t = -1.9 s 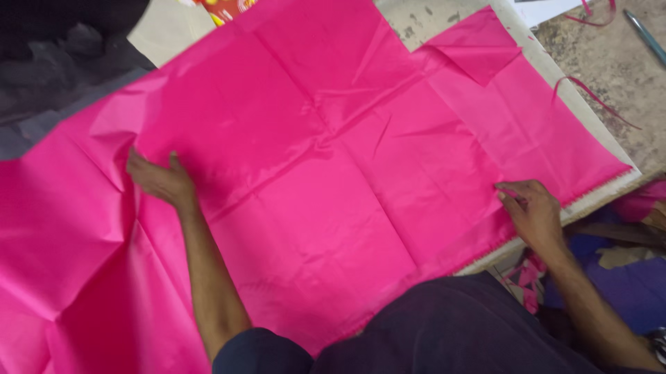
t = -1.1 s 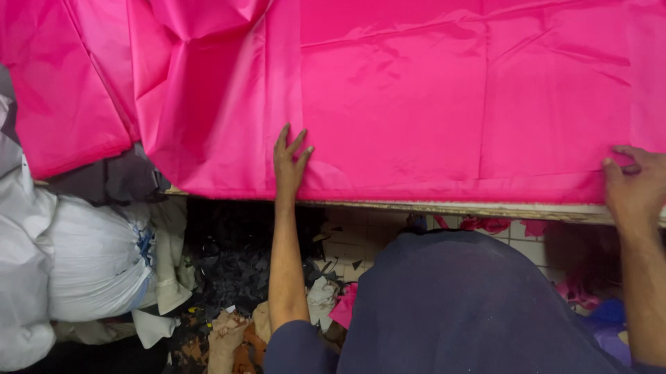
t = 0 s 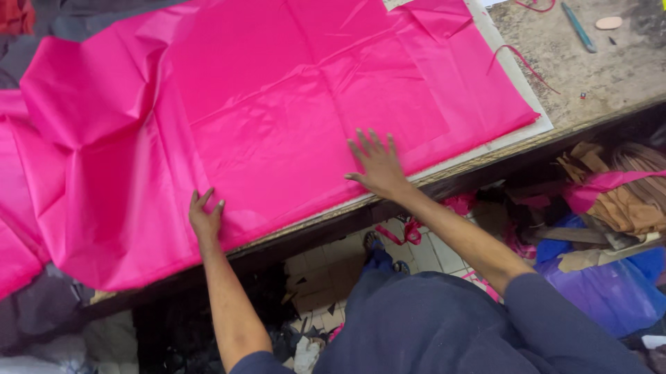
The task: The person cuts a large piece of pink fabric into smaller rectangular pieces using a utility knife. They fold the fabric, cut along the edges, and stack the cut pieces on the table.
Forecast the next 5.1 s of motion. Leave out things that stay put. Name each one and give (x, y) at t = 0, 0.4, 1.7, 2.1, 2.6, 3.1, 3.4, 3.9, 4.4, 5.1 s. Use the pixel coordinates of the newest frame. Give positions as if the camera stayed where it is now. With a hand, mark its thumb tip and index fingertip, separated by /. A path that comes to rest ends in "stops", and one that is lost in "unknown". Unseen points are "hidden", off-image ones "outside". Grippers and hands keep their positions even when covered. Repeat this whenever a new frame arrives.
large pink fabric sheet: (265, 130) (264, 123) (265, 89) stops
teal utility knife: (579, 28) (579, 28) (569, 20) (562, 13) (568, 8) (476, 90) (454, 83) (387, 13) (389, 16) (404, 52)
left hand: (227, 194)/(211, 178) (223, 200)/(209, 183) (351, 119)/(339, 100) (382, 100)/(374, 80) (397, 70)/(392, 47) (394, 69)/(377, 36) (400, 66)/(376, 23) (397, 77)/(378, 24) (397, 79)/(382, 18) (394, 81)/(381, 18)
right hand: (342, 177)/(349, 137) (367, 134)/(385, 102) (573, 29)/(581, 10) (567, 15)/(576, 13) (578, 5)/(585, 1) (480, 89)/(477, 80) (450, 82)/(452, 69) (378, 2)/outside (380, 7)/outside (408, 52)/(402, 38)

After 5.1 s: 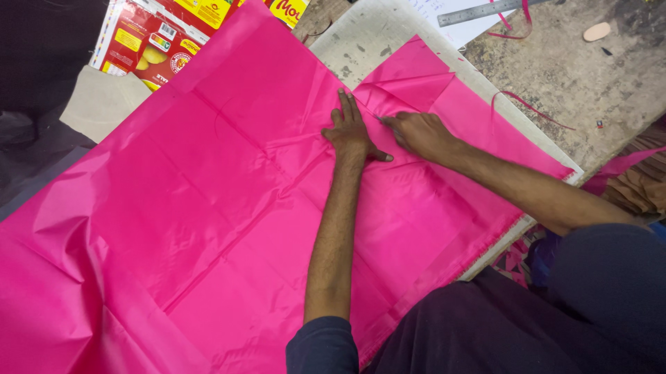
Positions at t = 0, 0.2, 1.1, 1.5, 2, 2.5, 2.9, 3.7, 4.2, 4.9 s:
teal utility knife: (385, 122) (413, 147) (444, 92) (460, 65) outside (456, 29) (451, 65) (503, 160) (494, 146) (458, 195)
small rectangular pink fabric piece: hidden hidden (469, 143) (456, 141) (468, 63) outside outside outside outside hidden
left hand: (389, 163)/(347, 95) (388, 160)/(346, 92) (381, 160)/(342, 90) (380, 158)/(341, 85) (376, 163)/(338, 88) (373, 169)/(337, 94) (385, 169)/(346, 121) (468, 245)/(458, 218) (476, 221)/(460, 222) (388, 314)/(377, 315)
right hand: (398, 133)/(384, 117) (427, 160)/(414, 145) (554, 271)/(539, 260) (454, 88)/(466, 56) outside outside (471, 56)/(462, 57) (521, 163)/(498, 157) (510, 145)/(485, 143) (473, 193)/(449, 192)

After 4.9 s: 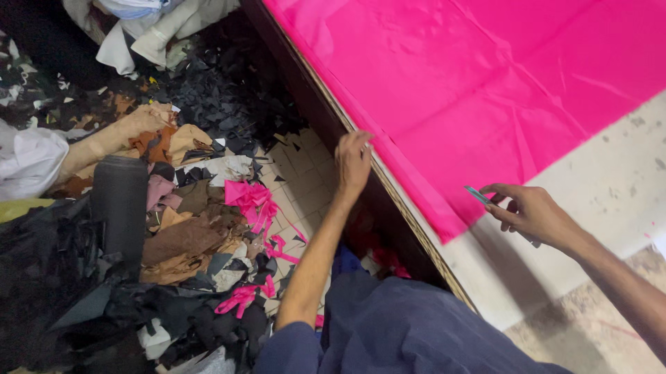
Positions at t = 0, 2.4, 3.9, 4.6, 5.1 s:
teal utility knife: (482, 198) (515, 274) (353, 54) (343, 51) (343, 86)
right hand: (485, 209)/(483, 194) (532, 294)/(509, 263) (355, 63)/(353, 49) (343, 57)/(342, 48) (337, 91)/(343, 83)

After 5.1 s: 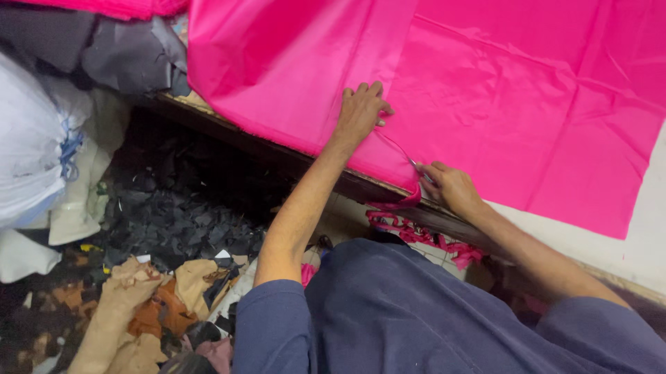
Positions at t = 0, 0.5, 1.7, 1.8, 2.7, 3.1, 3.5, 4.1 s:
teal utility knife: (423, 172) (423, 205) (398, 169) (400, 157) outside outside (405, 62) (363, 181)
left hand: (384, 121)/(389, 110) (383, 123)/(389, 110) outside outside outside outside outside outside
right hand: (421, 181)/(419, 168) (418, 210)/(420, 196) (392, 176)/(404, 165) (396, 163)/(408, 151) outside (428, 7)/outside (403, 71)/(410, 59) (355, 201)/(366, 182)

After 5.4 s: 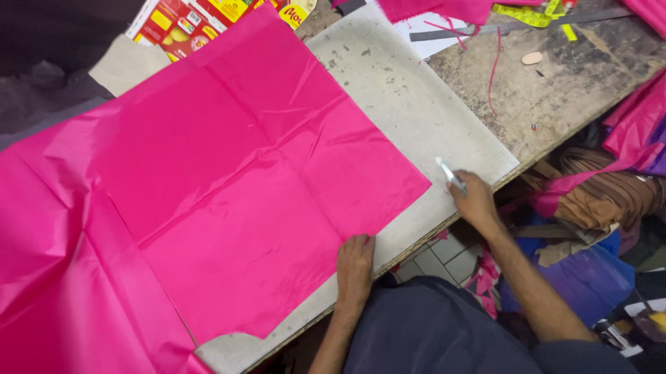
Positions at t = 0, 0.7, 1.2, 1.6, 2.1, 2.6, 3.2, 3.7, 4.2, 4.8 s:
large pink fabric sheet: (208, 208) (213, 201) (217, 207) (217, 210) (218, 211) (222, 210) (217, 213) (217, 216) (224, 217) (226, 219)
teal utility knife: (452, 177) (453, 154) stops
left hand: (364, 253)/(368, 236) (365, 235)/(363, 227) (368, 234)/(364, 225) (382, 237)/(364, 222) (374, 240)/(366, 227) (369, 245)/(369, 243) (364, 242)/(364, 241) (364, 240)/(364, 232) (362, 233)/(361, 230) (371, 235)/(365, 230)
right hand: (449, 181)/(452, 171) (414, 188)/(420, 173) (412, 182)/(417, 174) (406, 177)/(411, 181) (413, 175)/(418, 163) (420, 187)/(424, 166) (415, 202)/(404, 198) (418, 203)/(404, 201) (403, 206)/(398, 200) (394, 202)/(391, 196)

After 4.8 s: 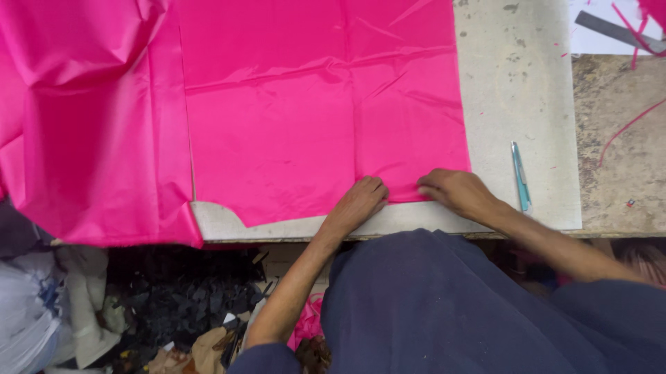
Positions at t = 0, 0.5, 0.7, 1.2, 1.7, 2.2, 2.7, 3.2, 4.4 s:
large pink fabric sheet: (271, 109) (271, 94) (272, 90) (257, 83) (243, 76) (241, 34) (251, 33) (242, 12) (243, 6)
left hand: (386, 202)/(384, 195) (382, 204)/(384, 197) (383, 200)/(384, 194) (381, 189)/(380, 181) (270, 169)/(277, 167) (247, 45)/(243, 23) (283, 118)/(292, 102) (255, 53)/(255, 47) (218, 75)/(219, 58)
right hand: (428, 187)/(429, 180) (462, 207)/(471, 181) (463, 193)/(460, 176) (438, 185)/(419, 166) (405, 115)/(394, 107) (390, 17)/outside (395, 104)/(369, 87) (382, 14)/(377, 3) (399, 49)/(364, 37)

